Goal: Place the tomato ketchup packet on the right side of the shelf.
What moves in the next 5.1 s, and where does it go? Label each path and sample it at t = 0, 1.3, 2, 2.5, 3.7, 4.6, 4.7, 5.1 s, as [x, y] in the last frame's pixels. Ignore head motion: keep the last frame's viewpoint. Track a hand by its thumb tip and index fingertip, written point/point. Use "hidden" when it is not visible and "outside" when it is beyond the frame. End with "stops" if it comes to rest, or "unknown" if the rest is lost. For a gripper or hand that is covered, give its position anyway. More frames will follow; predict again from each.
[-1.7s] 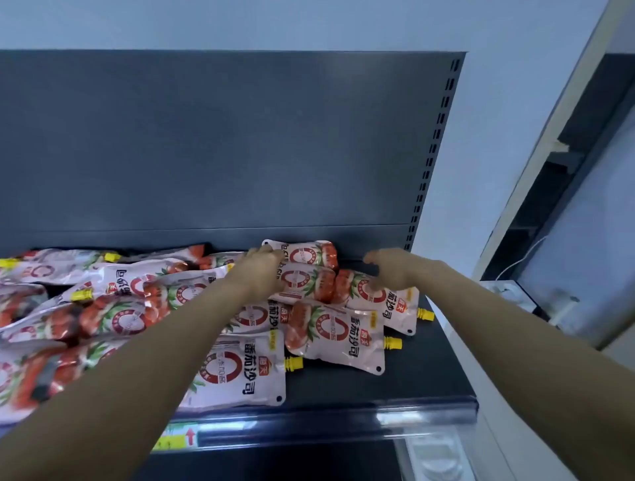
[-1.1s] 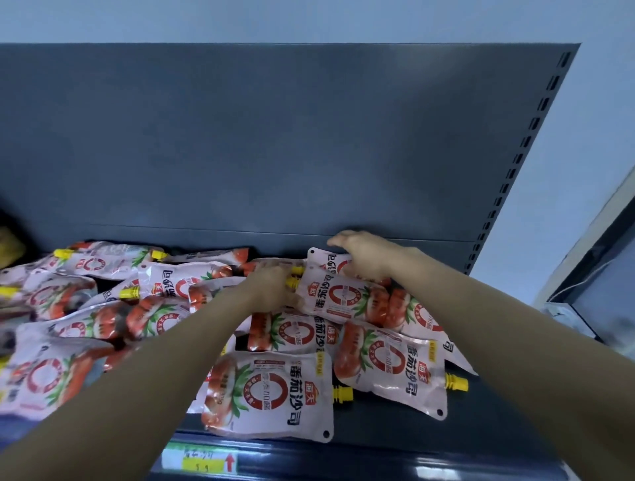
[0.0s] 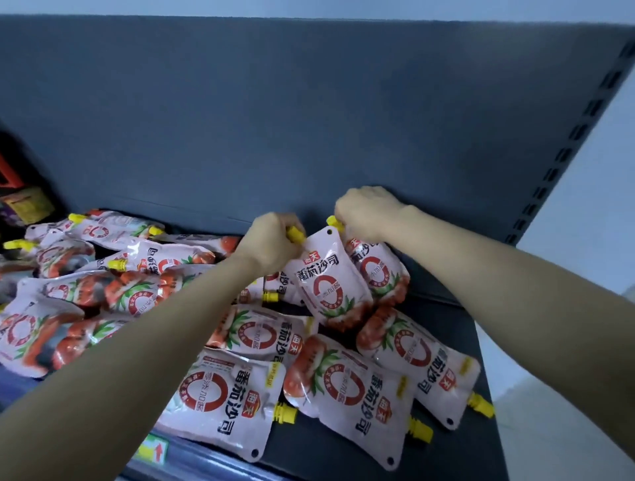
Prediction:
pink ketchup pouch: [375, 268] [418, 260] stops
pink ketchup pouch: [327, 283] [363, 291] [361, 280] stops
pink ketchup pouch: [419, 359] [419, 359] [415, 353] [436, 332] [402, 317] stops
pink ketchup pouch: [349, 392] [349, 392] [356, 397] [348, 378] [411, 410] [399, 416] stops
left hand: [298, 253]/[301, 245] [391, 257]/[399, 240] [353, 404]/[365, 373] [347, 381]/[344, 366] [387, 413]/[404, 381] [178, 237]/[177, 178] [165, 224]/[167, 165] [168, 247]/[178, 202]
right hand: [352, 219]/[351, 222] [462, 281]/[467, 281] [456, 386]/[463, 378] [461, 286]/[461, 301] [460, 258]/[435, 242] [255, 190]/[275, 163] [239, 184]/[263, 155] [231, 239]/[258, 219]

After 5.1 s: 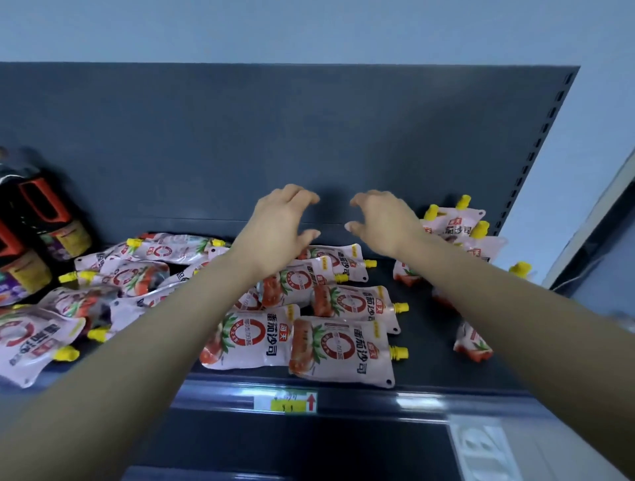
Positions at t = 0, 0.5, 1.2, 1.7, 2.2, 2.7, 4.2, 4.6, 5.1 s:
pink ketchup pouch: [337, 261] [334, 258] [338, 261] [364, 235] [375, 218] stops
pink ketchup pouch: [296, 282] [297, 281] [291, 282] [304, 253] [342, 244] [337, 303] [341, 238] stops
pink ketchup pouch: [355, 304] [355, 304] [355, 304] [355, 304] [355, 304] [355, 304] [345, 298] [377, 260] [376, 273]
pink ketchup pouch: [341, 349] [341, 349] [341, 349] [341, 349] [341, 349] [341, 349] [335, 343] [338, 311] [329, 326]
left hand: [316, 230]/[314, 197] [309, 265]/[311, 249] [306, 255]/[306, 253] [307, 227]/[302, 231] [336, 227]/[341, 223] [335, 273]/[339, 262] [329, 343]/[336, 321] [327, 316]/[332, 296] [307, 308]/[327, 284]
right hand: [348, 222]/[357, 207] [349, 265]/[354, 266] [347, 272]/[357, 262] [349, 207]/[364, 202] [387, 180]/[372, 181] [383, 242]/[376, 237] [389, 293]/[387, 296] [382, 223]/[369, 225] [380, 252]/[372, 234]

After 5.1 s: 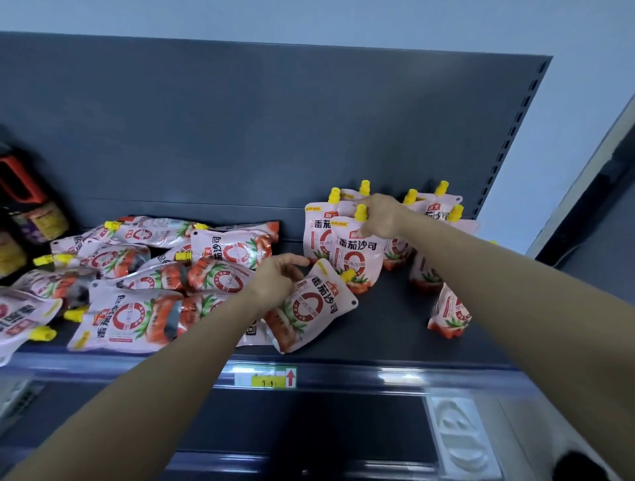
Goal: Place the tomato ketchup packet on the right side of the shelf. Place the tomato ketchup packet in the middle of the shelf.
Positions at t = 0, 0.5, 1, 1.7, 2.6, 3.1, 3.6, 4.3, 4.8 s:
pink ketchup pouch: [355, 255] [356, 253] [351, 236] [324, 246] stops
pink ketchup pouch: [310, 305] [311, 316] [337, 286] [338, 291] stops
pink ketchup pouch: [246, 229] [246, 229] [246, 229] [246, 229] [246, 229] [246, 229] [245, 229] [248, 233] [259, 227]
left hand: [287, 288]/[307, 265] [323, 294]/[317, 292] [325, 273]/[332, 255] [327, 252]/[334, 233] [152, 229]/[151, 219] [190, 247]/[185, 237] [198, 255]/[187, 249] [195, 256]/[185, 252] [190, 250]/[184, 247]
right hand: [359, 234]/[353, 218] [371, 235]/[383, 238] [374, 231]/[373, 227] [369, 200]/[359, 203] [203, 209]/[204, 196] [212, 220]/[201, 208] [218, 220]/[202, 228] [202, 227]/[201, 228] [210, 211]/[207, 210]

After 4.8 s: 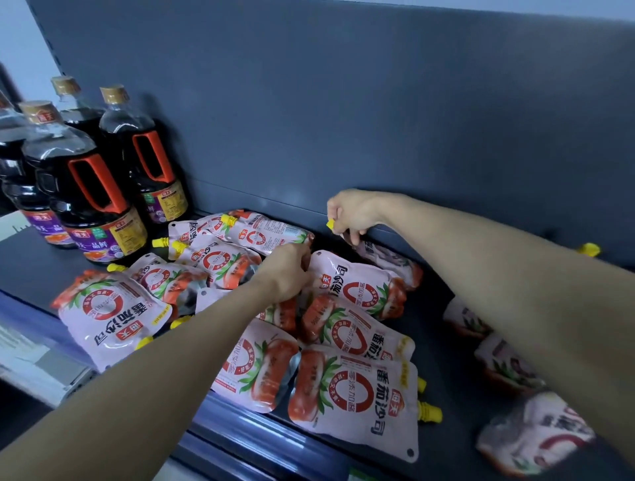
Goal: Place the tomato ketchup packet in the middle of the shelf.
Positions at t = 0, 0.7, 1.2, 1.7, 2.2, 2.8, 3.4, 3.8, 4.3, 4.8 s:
pink ketchup pouch: [385, 258] [412, 255] [418, 232] [412, 232] stops
pink ketchup pouch: [355, 288] [375, 275] [398, 282] stops
pink ketchup pouch: [355, 333] [355, 333] [355, 333] [355, 333] [355, 333] [355, 333] [365, 346] [381, 345] [355, 337] [403, 317]
pink ketchup pouch: [355, 398] [355, 398] [355, 398] [355, 398] [355, 398] [355, 398] [360, 390] [363, 393] [428, 408] [415, 393]
left hand: [308, 276]/[303, 273] [374, 255]/[372, 241] [387, 254]/[388, 257] [385, 229]/[396, 219] [417, 170]/[440, 139] [394, 298]/[420, 261] [355, 339]/[373, 317] [369, 342]/[381, 337] [383, 342]/[384, 330] [418, 305]/[411, 305]
right hand: [337, 230]/[334, 229] [427, 210]/[427, 210] [424, 206]/[439, 210] [433, 168]/[444, 164] [457, 167]/[484, 135] [438, 318]/[452, 287] [377, 414]/[414, 398] [394, 420]/[412, 411] [456, 381]/[464, 364] [428, 369]/[427, 345]

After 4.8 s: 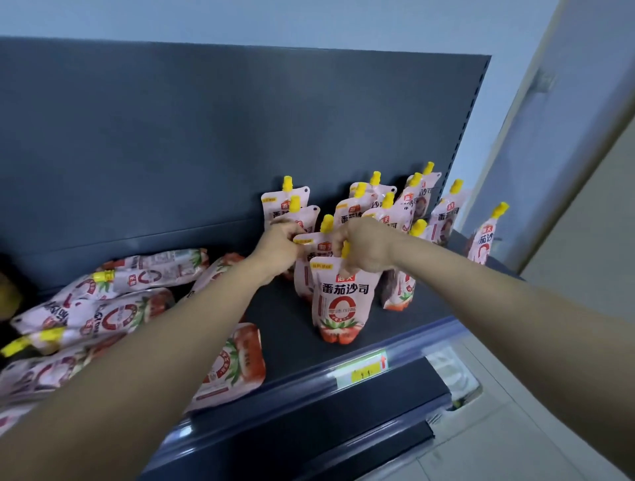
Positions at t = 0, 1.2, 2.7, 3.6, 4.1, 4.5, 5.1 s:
pink ketchup pouch: [157, 270] [157, 270] [170, 270] [206, 243] [212, 213] [202, 212] [205, 215]
pink ketchup pouch: [218, 272] [218, 272] [218, 272] [235, 290] [209, 252] [212, 252] [221, 241]
left hand: [318, 246]/[315, 247] [174, 180]/[174, 136] [96, 302]/[88, 283] [194, 298]/[183, 301] [203, 227]/[201, 223] [199, 249]/[202, 244] [185, 240]/[180, 229]
right hand: [344, 272]/[337, 261] [231, 163]/[218, 106] [142, 285]/[105, 279] [167, 230]/[158, 228] [194, 203]/[195, 200] [214, 199]/[214, 200] [194, 185]/[171, 176]

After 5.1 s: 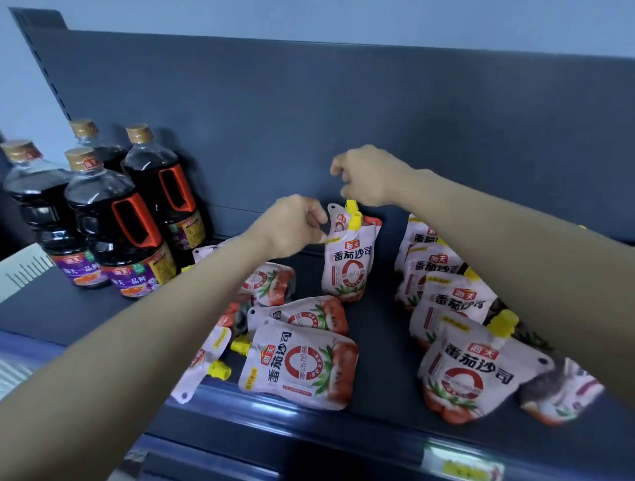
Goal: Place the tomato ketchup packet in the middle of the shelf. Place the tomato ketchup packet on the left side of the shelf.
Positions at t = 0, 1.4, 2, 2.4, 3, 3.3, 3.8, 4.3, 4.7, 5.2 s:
pink ketchup pouch: [301, 316] [337, 300] [355, 296] [366, 295] [353, 297] stops
pink ketchup pouch: [301, 364] [308, 347] [318, 336] [345, 344] stops
pink ketchup pouch: [213, 252] [213, 252] [213, 252] [213, 252] [213, 252] [213, 252] [213, 252] [213, 252] [241, 251] [249, 239]
left hand: [325, 237]/[324, 225] [281, 325]/[275, 310] [312, 317]/[297, 323] [338, 332]/[334, 346] [256, 210]/[240, 157] [132, 148]/[115, 82] [133, 211]/[132, 170] [192, 271]/[189, 255] [224, 277]/[211, 265] [229, 283]/[220, 271]
right hand: [351, 187]/[334, 174] [324, 269]/[326, 278] [384, 272]/[388, 284] [397, 264]/[403, 277] [286, 173]/[301, 145] [193, 123]/[216, 86] [178, 187]/[189, 164] [218, 246]/[220, 240] [226, 261]/[215, 255] [239, 223]/[238, 209]

